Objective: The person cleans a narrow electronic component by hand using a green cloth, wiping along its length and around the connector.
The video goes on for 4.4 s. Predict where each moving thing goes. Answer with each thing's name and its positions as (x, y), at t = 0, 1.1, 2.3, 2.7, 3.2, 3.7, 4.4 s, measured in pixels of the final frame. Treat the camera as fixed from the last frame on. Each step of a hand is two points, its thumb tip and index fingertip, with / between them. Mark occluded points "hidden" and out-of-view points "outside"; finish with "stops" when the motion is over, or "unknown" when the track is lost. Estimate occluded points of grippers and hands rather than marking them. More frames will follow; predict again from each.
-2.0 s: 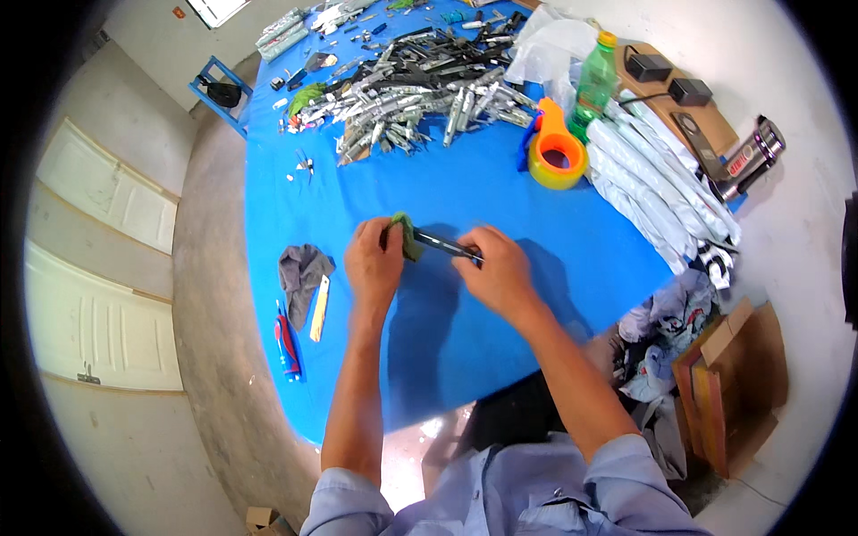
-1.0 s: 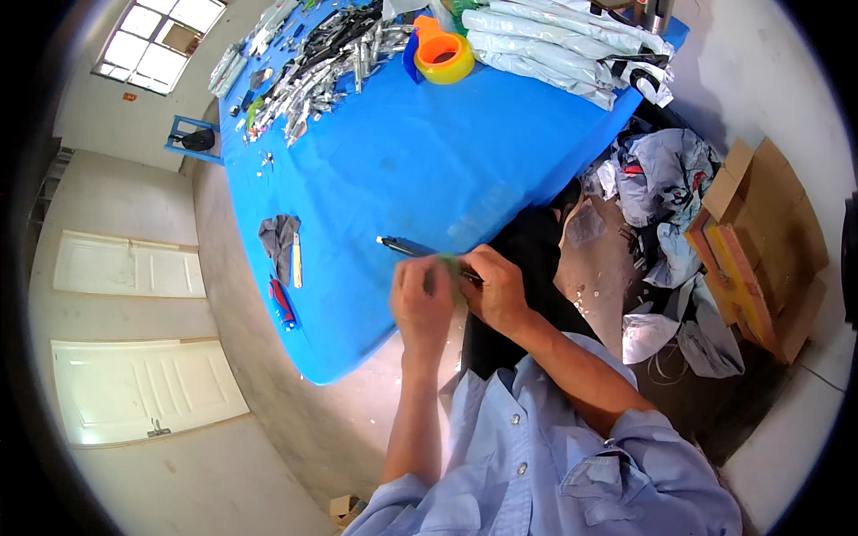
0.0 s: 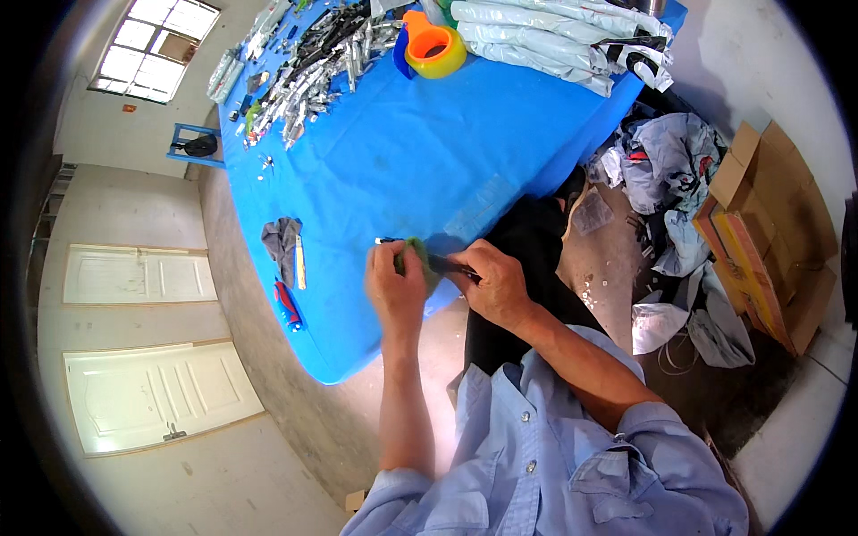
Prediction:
narrow black electronic component with metal shaft: (433, 260) (427, 262) (421, 268) (418, 265) (415, 258) (414, 266) (414, 265)
green cloth: (417, 261) (416, 273) (412, 277) (399, 277) (449, 285) (399, 286) (398, 283)
left hand: (406, 250)/(401, 250) (394, 250)/(390, 249) (391, 259)/(386, 258) (379, 259)/(376, 260) (431, 266)/(428, 264) (373, 267)/(370, 266) (409, 278)/(384, 260)

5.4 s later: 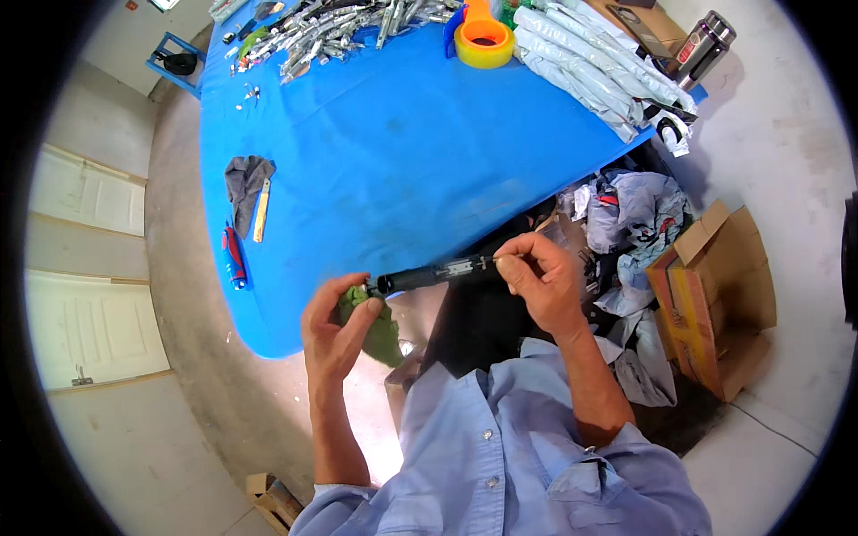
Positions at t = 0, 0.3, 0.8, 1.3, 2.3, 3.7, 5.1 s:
narrow black electronic component with metal shaft: (434, 273) (453, 285) (463, 294) (466, 290) (476, 296) (538, 301) (557, 330)
green cloth: (375, 327) (401, 352) (421, 361) (429, 355) (429, 370) (452, 351) (592, 388)
left hand: (374, 304)/(363, 280) (397, 322)/(381, 301) (413, 329)/(396, 307) (420, 328)/(406, 309) (410, 320)/(417, 323) (451, 336)/(430, 310) (577, 396)/(597, 382)
right hand: (501, 260)/(499, 262) (528, 250)/(521, 254) (540, 250)/(533, 260) (535, 248)/(534, 262) (544, 257)/(531, 264) (562, 267)/(534, 249) (571, 301)/(549, 276)

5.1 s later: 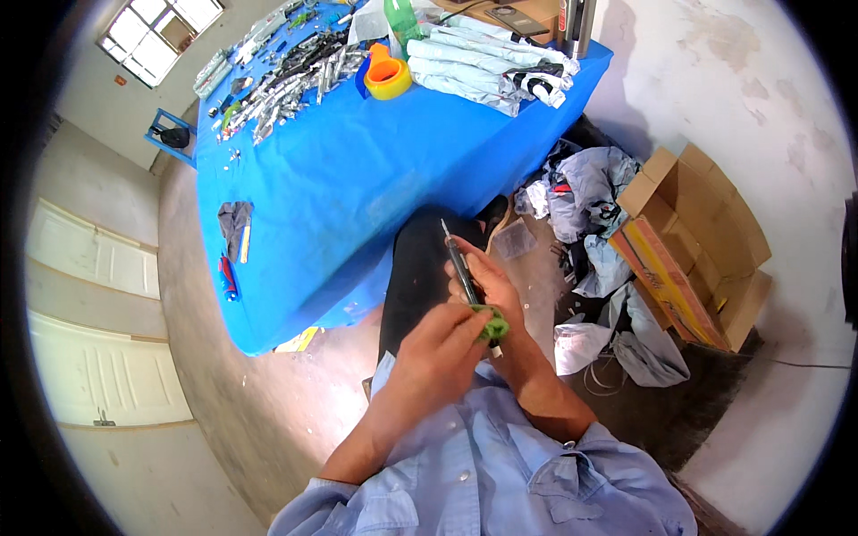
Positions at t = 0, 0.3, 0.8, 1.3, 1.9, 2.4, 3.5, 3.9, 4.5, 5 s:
narrow black electronic component with metal shaft: (469, 288) (465, 303) (465, 278) (386, 228) (313, 174) (307, 169) stops
green cloth: (491, 324) (453, 259) (483, 309) (355, 211) (286, 162) stops
left hand: (481, 337)/(490, 315) (444, 270)/(449, 252) (472, 322)/(478, 301) (349, 209)/(343, 196) (286, 164)/(281, 158) (280, 162)/(277, 158) (284, 162)/(279, 157) (284, 162)/(280, 158) (284, 164)/(279, 157) (281, 170)/(277, 162)
right hand: (472, 257)/(450, 241) (467, 268)/(446, 251) (467, 249)/(448, 234) (377, 197)/(365, 189) (300, 151)/(295, 158) (293, 153)/(290, 160) (296, 151)/(294, 155) (294, 154)/(291, 150) (298, 169)/(290, 156) (296, 169)/(296, 157)

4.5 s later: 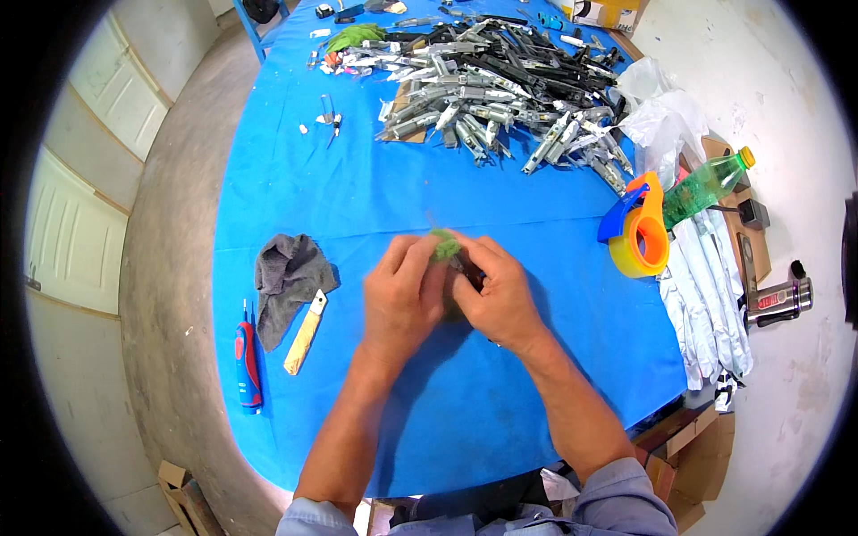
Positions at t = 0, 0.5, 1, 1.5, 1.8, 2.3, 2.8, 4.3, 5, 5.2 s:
narrow black electronic component with metal shaft: (472, 276) (468, 277) (466, 278) (470, 281) (470, 284) (470, 284) (470, 283) (490, 277) stops
right hand: (455, 275)/(449, 235) (451, 270)/(456, 242) (452, 274)/(455, 251) (461, 268)/(454, 248) (464, 266)/(453, 249) (451, 270)/(450, 248) (455, 264)/(450, 250) (493, 234)/(464, 228) (485, 239)/(460, 233) (484, 240)/(459, 233)

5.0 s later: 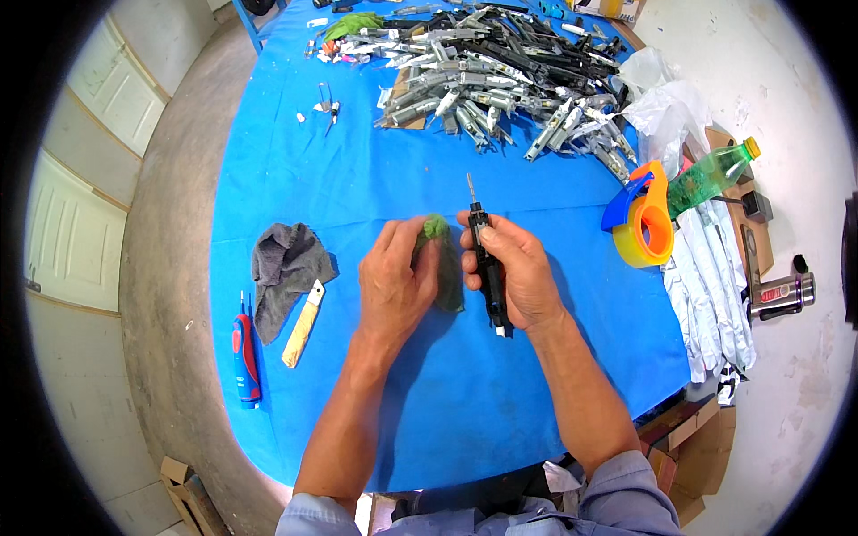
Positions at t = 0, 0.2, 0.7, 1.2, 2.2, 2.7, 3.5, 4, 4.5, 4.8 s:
green cloth: (440, 249) (439, 248) (439, 245) (438, 242) (440, 264) (440, 260) (440, 259) (475, 276) (487, 307) (463, 274)
left hand: (431, 239)/(431, 222) (431, 239)/(430, 221) (430, 240)/(430, 222) (431, 239)/(430, 222) (431, 241)/(438, 240) (421, 232)/(439, 233) (426, 232)/(435, 225) (475, 264)/(470, 248) (489, 305)/(487, 295) (458, 255)/(457, 246)
right hand: (487, 226)/(461, 220) (486, 228)/(460, 220) (476, 241)/(452, 222) (473, 248)/(451, 222) (498, 220)/(471, 205) (500, 220)/(474, 205) (502, 219)/(477, 204) (503, 218)/(481, 203) (508, 218)/(480, 205) (515, 213)/(490, 202)

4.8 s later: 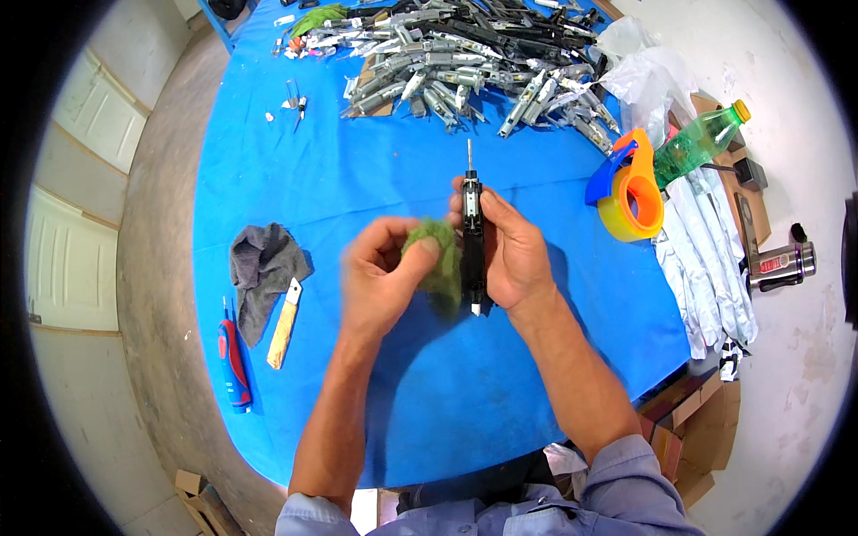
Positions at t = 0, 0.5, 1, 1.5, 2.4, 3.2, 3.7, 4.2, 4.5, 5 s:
narrow black electronic component with metal shaft: (473, 243) (471, 235) (468, 240) (460, 243) (461, 245) (459, 247) (446, 256) (457, 248) (473, 236) (475, 240)
green cloth: (437, 261) (464, 253) (462, 271) (459, 279) (459, 280) (455, 281) (435, 296) (451, 295) (456, 285) (456, 284)
left hand: (430, 242)/(430, 232) (465, 262)/(462, 238) (458, 264)/(460, 252) (454, 257)/(447, 260) (447, 260)/(446, 263) (444, 249)/(437, 248) (436, 261)/(430, 267) (452, 281)/(443, 272) (478, 301)/(466, 268) (459, 294)/(466, 274)
right hand: (487, 193)/(461, 184) (482, 196)/(461, 185) (479, 197)/(458, 186) (463, 205)/(439, 194) (466, 203)/(445, 195) (458, 207)/(440, 199) (447, 212)/(431, 200) (460, 203)/(440, 193) (479, 190)/(460, 181) (480, 196)/(454, 185)

